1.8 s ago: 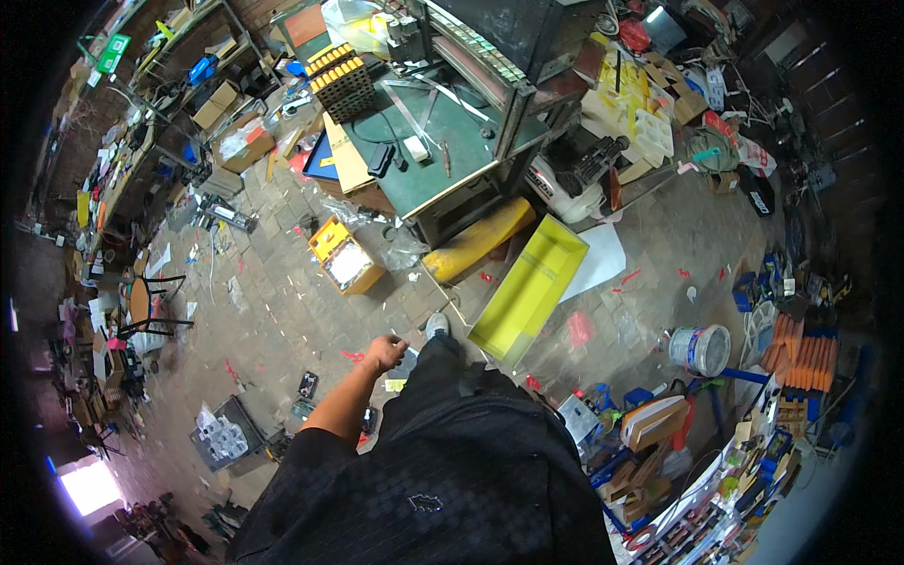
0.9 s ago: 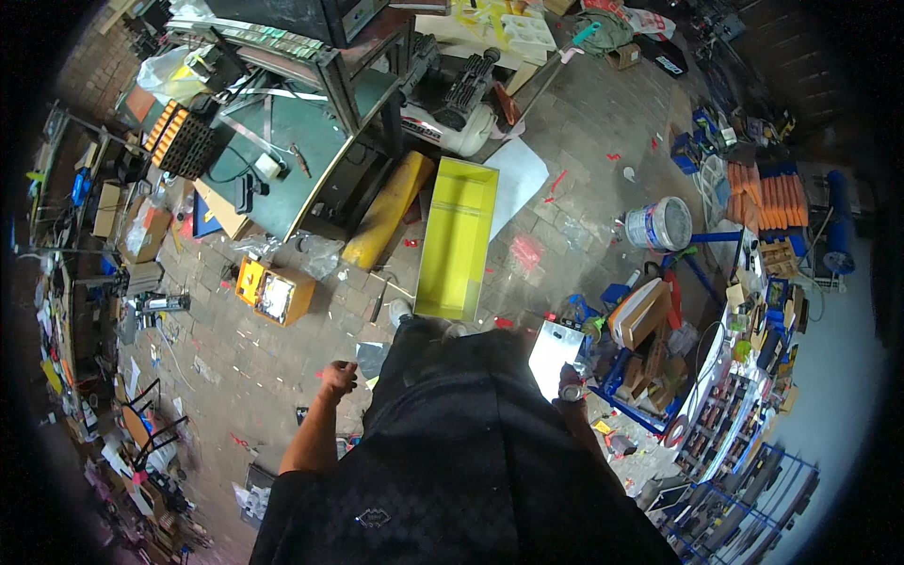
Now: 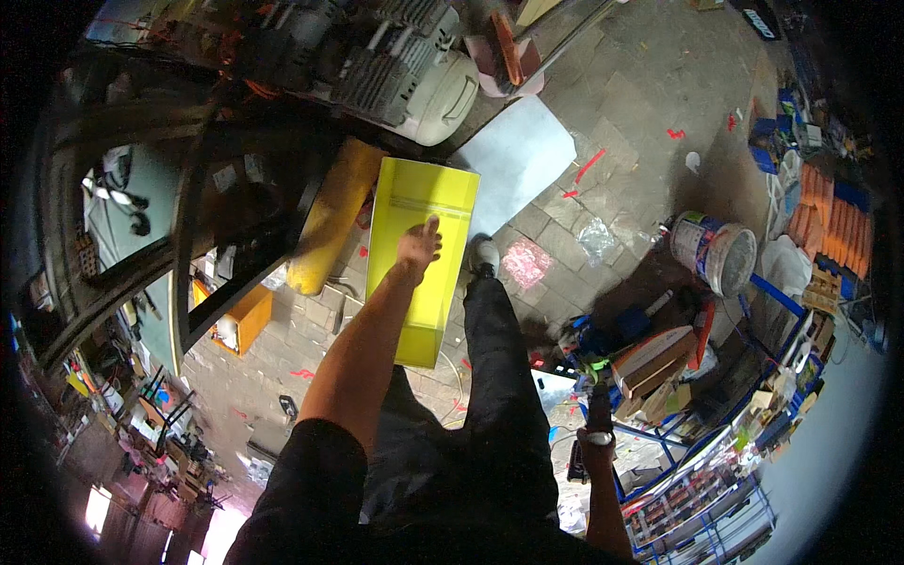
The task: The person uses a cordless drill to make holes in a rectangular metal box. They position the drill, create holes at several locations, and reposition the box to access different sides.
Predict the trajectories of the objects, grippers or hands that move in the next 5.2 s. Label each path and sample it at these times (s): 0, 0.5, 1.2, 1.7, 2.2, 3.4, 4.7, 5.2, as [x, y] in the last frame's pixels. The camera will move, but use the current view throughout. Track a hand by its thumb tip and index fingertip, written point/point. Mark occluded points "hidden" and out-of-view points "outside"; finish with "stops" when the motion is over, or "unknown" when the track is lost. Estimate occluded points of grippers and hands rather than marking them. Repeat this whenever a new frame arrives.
rectangular metal box with yellow lining and handle: [420, 257] [414, 247] [422, 331] [411, 408] [411, 417] [385, 434] [379, 456] [379, 456]
cordless drill with step bit and orange battery: [596, 424] [589, 440] [642, 388] [574, 460] [515, 475] [415, 526] [403, 521] [400, 519]
left hand: [433, 217]/[437, 231] [449, 162]/[452, 173] [450, 372]/[454, 389] [416, 460]/[422, 458] [417, 463]/[426, 462] [395, 475]/[402, 477] [391, 521]/[400, 516] [387, 516]/[396, 514]
right hand: [580, 434]/[586, 430] [569, 457]/[576, 446] [622, 397]/[629, 388] [560, 468]/[568, 462] [518, 487]/[517, 473] [420, 532]/[422, 522] [405, 516]/[408, 513] [399, 515]/[404, 512]

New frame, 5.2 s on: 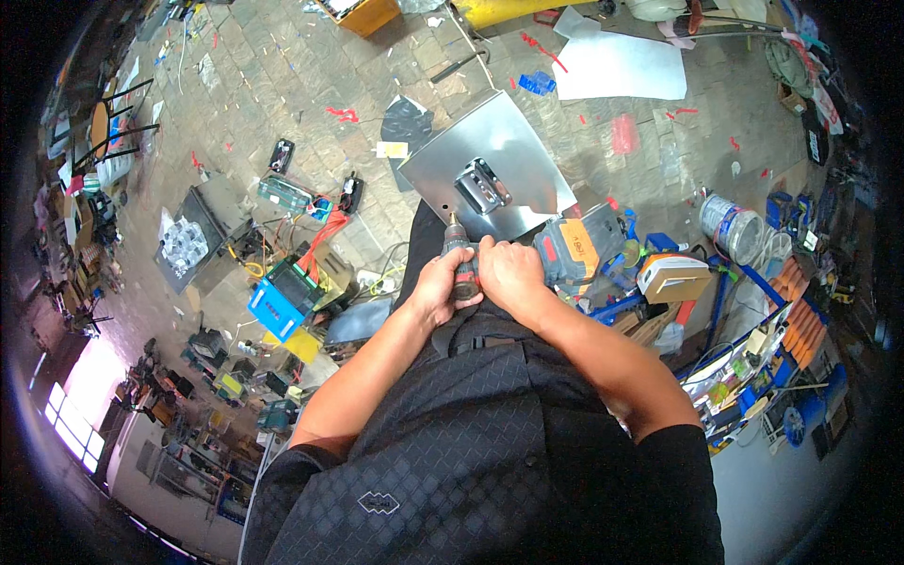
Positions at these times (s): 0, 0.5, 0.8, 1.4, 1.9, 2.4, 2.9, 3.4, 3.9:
cordless drill with step bit and orange battery: [480, 267] [466, 261] [466, 259] [469, 259] [468, 266] [450, 254] [422, 252] [432, 237] [432, 236]
left hand: [469, 250]/[474, 258] [446, 230]/[465, 248] [446, 230]/[465, 249] [459, 225]/[471, 247] [469, 232]/[472, 256] [462, 224]/[458, 245] [450, 233]/[430, 245] [459, 236]/[446, 230] [470, 223]/[446, 226]
right hand: [487, 256]/[496, 254] [465, 252]/[475, 248] [470, 252]/[478, 250] [475, 257]/[484, 254] [476, 259]/[481, 261] [462, 254]/[463, 257] [428, 259]/[427, 262] [426, 241]/[427, 246] [428, 241]/[431, 244]

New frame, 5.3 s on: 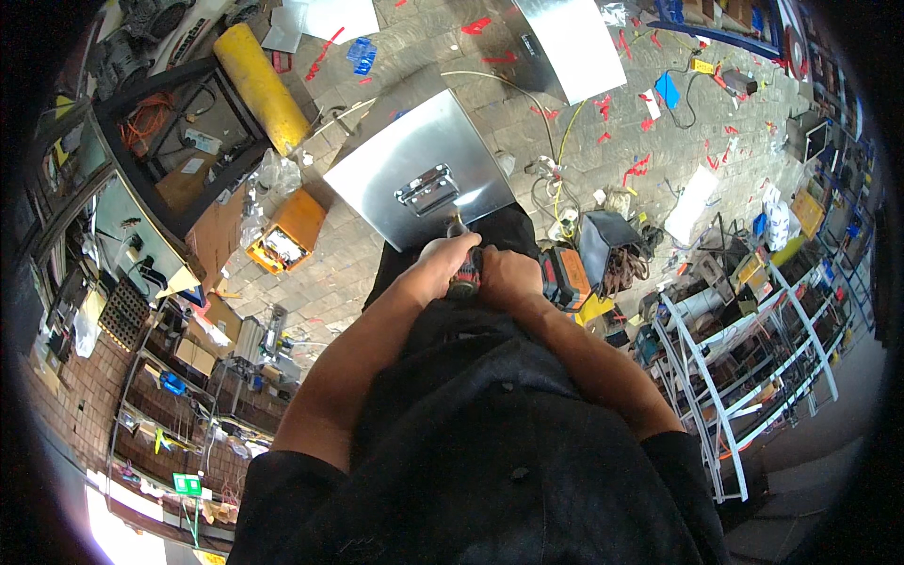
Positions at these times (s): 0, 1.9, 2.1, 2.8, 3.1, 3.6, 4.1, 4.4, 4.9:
right hand: [481, 278]/[494, 262] [480, 275]/[493, 261] [480, 277]/[493, 262] [488, 265]/[494, 262] [489, 261]/[493, 261] [485, 275]/[495, 261] stops

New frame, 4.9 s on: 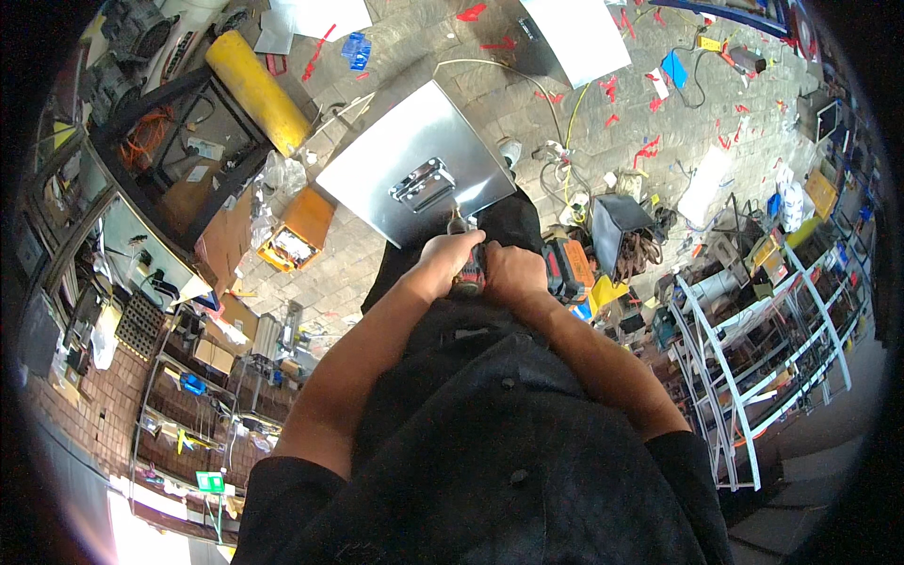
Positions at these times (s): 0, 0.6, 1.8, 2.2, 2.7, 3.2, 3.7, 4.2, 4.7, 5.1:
cordless drill with step bit and orange battery: [486, 266] [484, 267] [472, 274] [473, 274] [475, 271] [477, 268] [478, 268] [483, 267] [478, 251] [469, 245]
left hand: [483, 235]/[479, 248] [482, 235]/[477, 249] [466, 243]/[465, 257] [469, 242]/[467, 255] [472, 242]/[469, 255] [471, 239]/[469, 255] [474, 237]/[472, 252] [479, 235]/[478, 248] [456, 262]/[458, 228] [445, 261]/[448, 228]
right hand: [487, 268]/[495, 260] [489, 264]/[495, 261] [475, 274]/[484, 264] [477, 270]/[485, 267] [481, 268]/[487, 265] [483, 265]/[489, 264] [484, 265]/[490, 262] [486, 266]/[493, 263] [467, 256]/[473, 255] [458, 263]/[464, 259]

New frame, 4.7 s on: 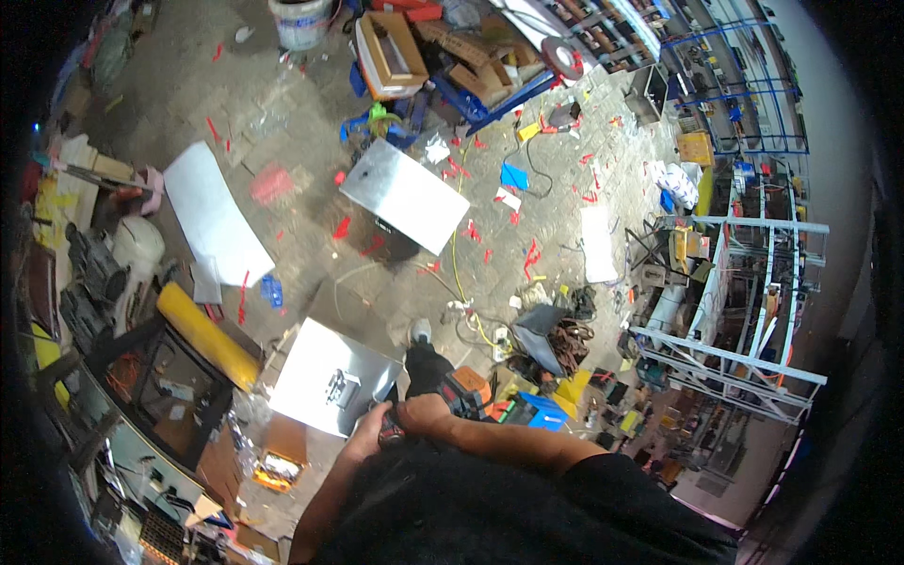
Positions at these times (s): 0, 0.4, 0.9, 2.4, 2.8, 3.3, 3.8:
cordless drill with step bit and orange battery: [412, 414] [404, 413] [414, 406] [531, 319] [536, 310] [545, 329] [614, 344]
left hand: [400, 429]/[391, 404] [392, 431]/[385, 407] [384, 406]/[398, 414] [387, 439]/[387, 437] [394, 442]/[394, 442] [386, 441]/[385, 438] [394, 413]/[390, 406]
right hand: [405, 420]/[410, 419] [400, 428]/[405, 424] [415, 418]/[410, 399] [533, 342]/[534, 333] [544, 328]/[543, 322] [543, 347]/[540, 338] [606, 363]/[591, 352]

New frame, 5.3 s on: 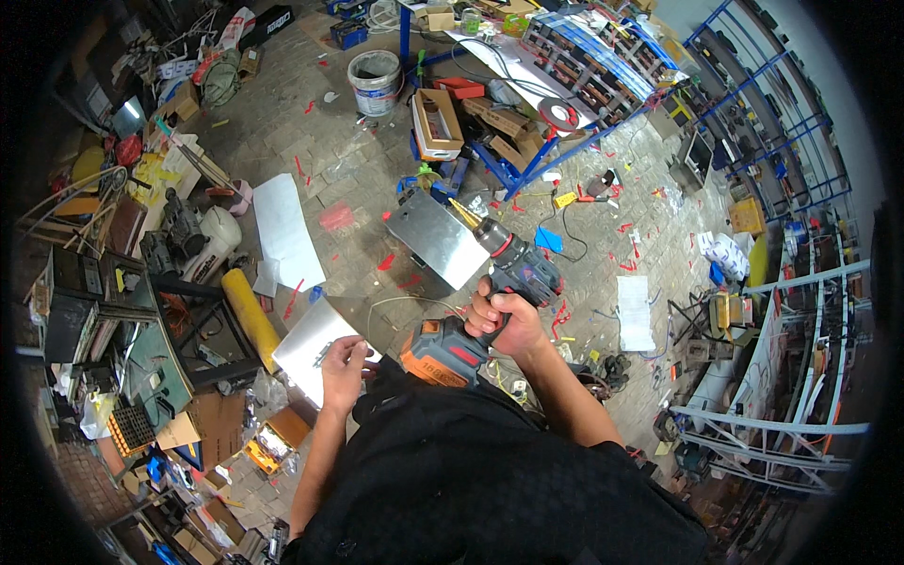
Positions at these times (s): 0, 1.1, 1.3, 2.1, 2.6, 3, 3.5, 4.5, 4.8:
cordless drill with step bit and orange battery: [506, 287] [506, 302] [507, 303] [482, 318] [474, 343] [460, 370] [451, 364] [402, 389] [399, 396]
left hand: [361, 344]/[362, 342] [360, 352]/[361, 350] [360, 353]/[361, 350] [368, 344]/[366, 337] [414, 356]/[420, 320] [420, 349]/[429, 341] [405, 341]/[421, 322] [372, 374]/[396, 384] [374, 388]/[388, 394]
right hand: [499, 299]/[486, 295] [498, 314]/[492, 313] [498, 315]/[491, 314] [458, 340]/[463, 318] [458, 364]/[459, 339] [454, 375]/[451, 354] [442, 380]/[440, 358] [402, 395]/[406, 374] [403, 394]/[401, 383]

